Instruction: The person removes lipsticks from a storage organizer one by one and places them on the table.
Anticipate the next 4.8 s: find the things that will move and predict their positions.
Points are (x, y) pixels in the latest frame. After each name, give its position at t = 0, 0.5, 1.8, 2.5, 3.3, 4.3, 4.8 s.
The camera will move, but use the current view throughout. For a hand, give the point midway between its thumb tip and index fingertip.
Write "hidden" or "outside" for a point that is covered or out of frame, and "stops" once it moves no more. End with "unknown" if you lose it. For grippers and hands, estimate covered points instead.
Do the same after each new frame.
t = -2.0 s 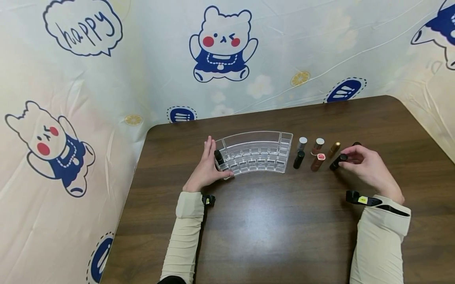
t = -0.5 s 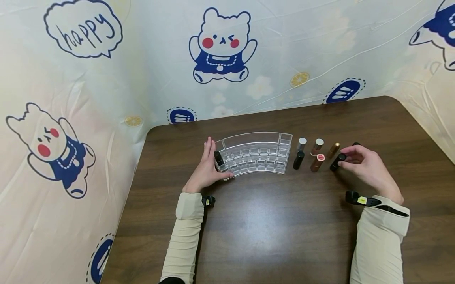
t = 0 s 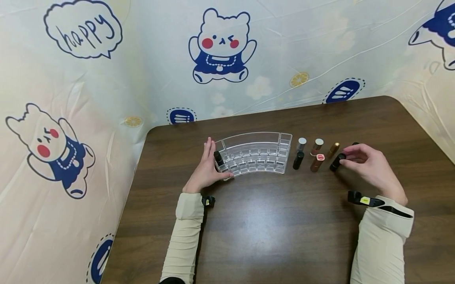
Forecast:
right hand: (337, 157) (342, 148) (239, 165) (214, 157) (209, 156) stops

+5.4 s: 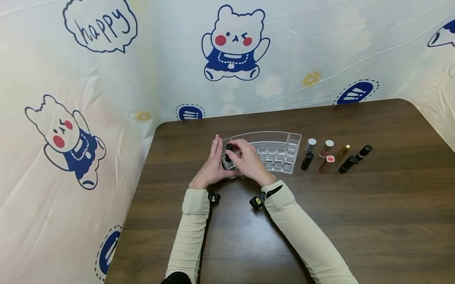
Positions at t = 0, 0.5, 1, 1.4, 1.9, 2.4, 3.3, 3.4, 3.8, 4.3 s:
black lipstick tube: (230, 152) (233, 151) (238, 154) (244, 154) (250, 155) (256, 156) (270, 158) (273, 158) (286, 156) (297, 156)
right hand: (220, 148) (224, 146) (227, 149) (233, 149) (240, 151) (245, 152) (262, 153) (264, 153) (278, 152) (289, 152)

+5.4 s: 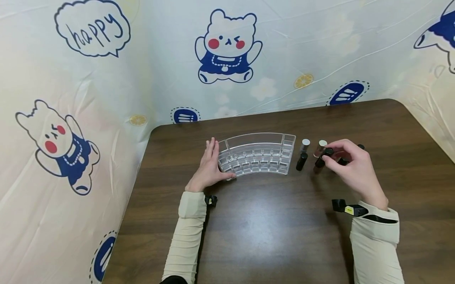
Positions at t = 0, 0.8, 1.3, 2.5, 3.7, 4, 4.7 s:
black lipstick tube: (324, 157) (362, 157) (369, 160) (362, 164) (358, 165) stops
right hand: (319, 154) (360, 152) (367, 154) (361, 160) (355, 160) (355, 161) (358, 159)

